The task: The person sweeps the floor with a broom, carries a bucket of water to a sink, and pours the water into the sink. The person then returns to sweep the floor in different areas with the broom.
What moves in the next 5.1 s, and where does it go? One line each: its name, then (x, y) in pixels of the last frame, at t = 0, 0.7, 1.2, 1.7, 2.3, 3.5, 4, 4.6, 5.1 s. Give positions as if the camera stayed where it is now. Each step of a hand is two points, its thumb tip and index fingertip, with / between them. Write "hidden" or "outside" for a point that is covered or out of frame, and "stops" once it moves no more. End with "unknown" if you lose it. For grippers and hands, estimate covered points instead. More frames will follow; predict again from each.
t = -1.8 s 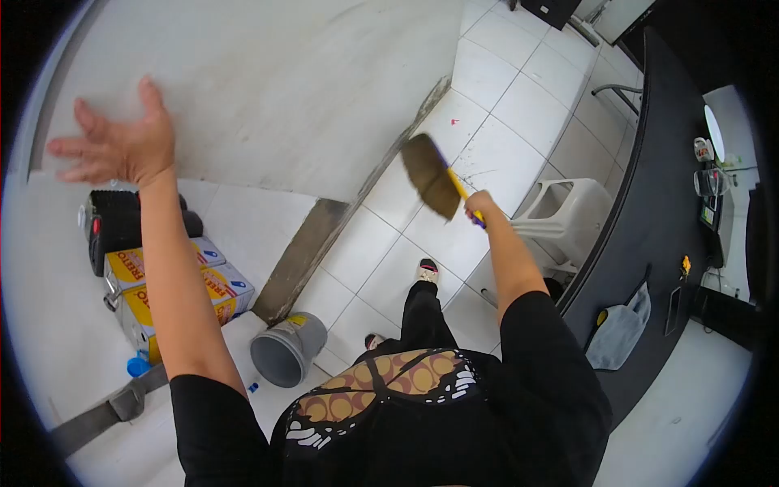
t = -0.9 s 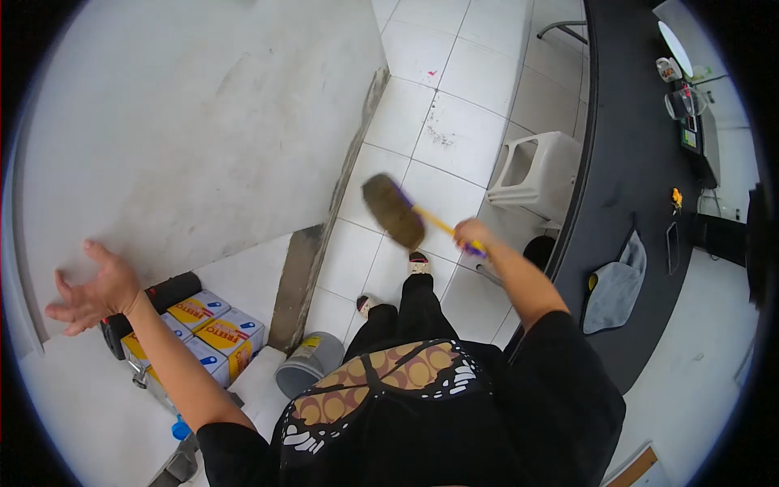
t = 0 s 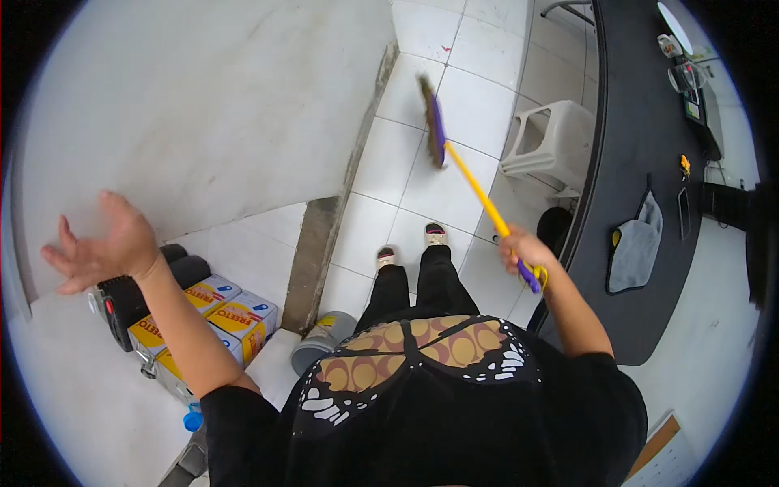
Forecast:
yellow and purple broom: (458, 161) (378, 212) (468, 18) outside (543, 27) (464, 227) (487, 156) (469, 147) (518, 138)
white plastic stool: (554, 144) (554, 144) (554, 144) (554, 144) (554, 144) (554, 144) (537, 144) (547, 96) (549, 48)
left hand: (104, 187)/(66, 216) (106, 198)/(64, 238) (87, 165)/(54, 200) (129, 150)/(103, 170) (386, 46)/(379, 43) (561, 107)/(549, 103) (563, 121)/(544, 124) (584, 71)/(577, 81) (581, 26)/(571, 32)
right hand: (503, 245)/(499, 237) (398, 220)/(403, 219) (479, 37)/(484, 38) (550, 39)/(548, 38) (547, 60)/(547, 63) (439, 190)/(434, 189) (423, 61)/(422, 86) (433, 88)/(435, 102) (492, 83)/(490, 95)

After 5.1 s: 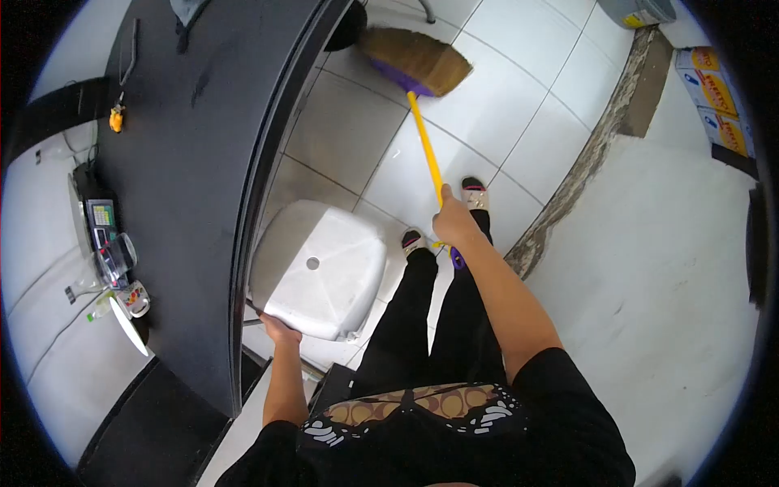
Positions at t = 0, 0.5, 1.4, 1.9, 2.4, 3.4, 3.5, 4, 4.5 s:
yellow and purple broom: (419, 119) (367, 105) (416, 144) (306, 333) (502, 160) (452, 255) (405, 272) (307, 247) (274, 316)
white plastic stool: (316, 268) (323, 282) (308, 330) (317, 352) (344, 261) (425, 103) stops
left hand: (260, 309)/(276, 296) (272, 316)/(287, 301) (262, 367)/(275, 349) (271, 384)/(284, 374) (273, 301)/(297, 276) (344, 280)/(341, 283) (333, 329)/(328, 324) (306, 386)/(303, 384) (342, 391)/(341, 388)
right hand: (445, 215)/(449, 195) (405, 186)/(404, 161) (422, 230)/(435, 211) (384, 359)/(381, 351) (554, 361)/(560, 317) (445, 376)/(461, 353) (428, 384)/(437, 358) (344, 321)/(344, 293) (295, 335)/(289, 322)

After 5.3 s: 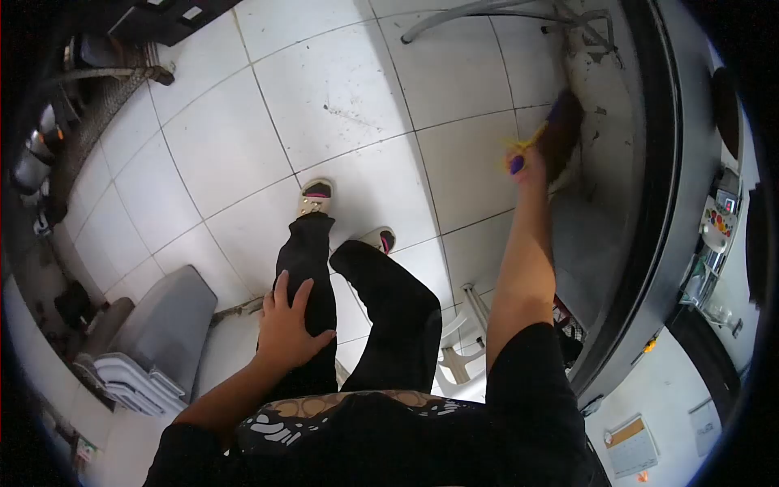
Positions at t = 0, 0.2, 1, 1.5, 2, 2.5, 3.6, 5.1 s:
yellow and purple broom: (542, 131) (556, 152) (571, 207) (572, 212) (554, 181) (554, 146) (551, 149) (558, 237)
left hand: (327, 333)/(309, 281) (332, 332)/(316, 279) (339, 325)/(322, 277) (346, 331)/(331, 287) (333, 336)/(316, 292) unknown
right hand: (524, 138)/(523, 146) (541, 207)/(537, 222) (530, 238)/(523, 250) (522, 289)/(528, 280) (525, 262)/(535, 252) (547, 171)/(544, 181) (534, 192)/(534, 194) (519, 397)/(537, 373)

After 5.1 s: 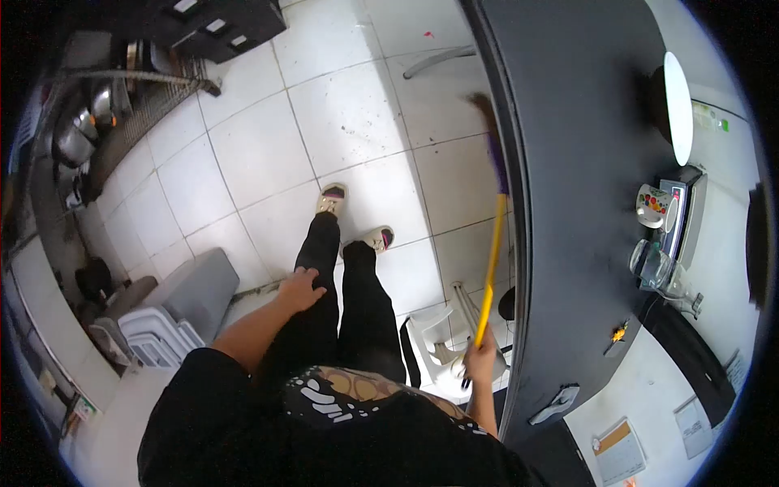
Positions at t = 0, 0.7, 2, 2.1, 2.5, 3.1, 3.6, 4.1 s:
yellow and purple broom: (499, 219) (413, 205) (393, 160) (424, 191) (355, 324) (328, 240) (330, 258) (259, 386)
left hand: (323, 290)/(315, 272) (293, 293)/(287, 284) (198, 360)/(184, 352) (188, 427)/(170, 426) outside outside outside outside
right hand: (474, 342)/(489, 324) (411, 283)/(413, 276) (455, 240)/(434, 236) (500, 303)/(476, 291) (485, 363)/(474, 348) (373, 235)/(379, 241) (449, 307)/(437, 289) (284, 372)/(290, 369)

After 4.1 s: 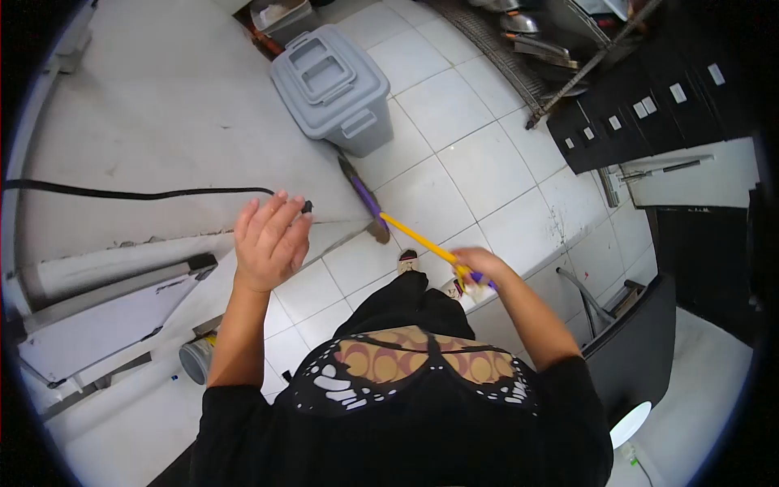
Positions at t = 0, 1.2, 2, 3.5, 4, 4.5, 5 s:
yellow and purple broom: (402, 228) (465, 160) (580, 186) (411, 25) outside (400, 8) (416, 28)
left hand: (298, 224)/(305, 218) (293, 169)/(292, 154) (302, 172)/(297, 151) (398, 44)/(398, 48) (384, 11)/(380, 11) (408, 37)/(402, 37) (406, 52)/(405, 54)
right hand: (456, 261)/(450, 263) (512, 214)/(506, 214) (592, 219)/(591, 222) (513, 64)/(513, 65) (528, 51)/(526, 52) (511, 62)/(508, 63) (513, 114)/(512, 115)

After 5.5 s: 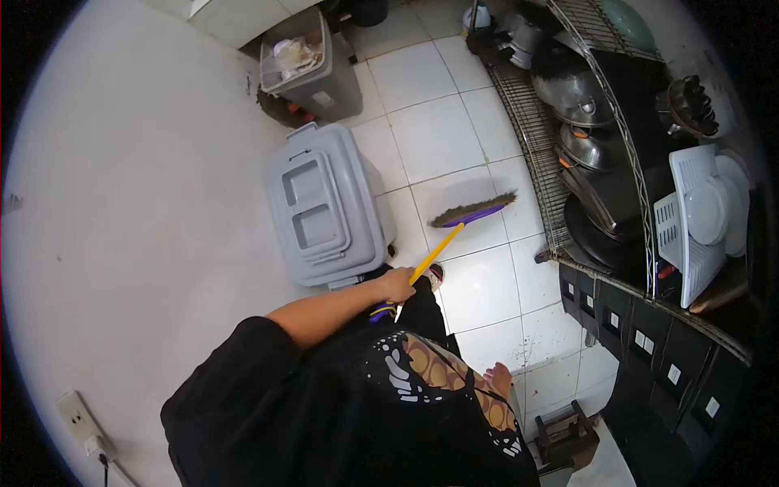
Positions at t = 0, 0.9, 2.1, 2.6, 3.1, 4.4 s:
yellow and purple broom: (447, 240) (447, 221) (438, 69) (437, 32) (514, 175) (517, 313)
left hand: (411, 290)/(411, 277) (411, 272)/(407, 259) (401, 84)/(404, 86) (389, 57)/(392, 54) (488, 211)/(485, 198) (492, 290)/(490, 287)
right hand: (493, 368)/(493, 361) (505, 362)/(505, 356) (518, 246)/(516, 244) (493, 274)/(492, 272) (464, 369)/(465, 363) (440, 354)/(448, 350)

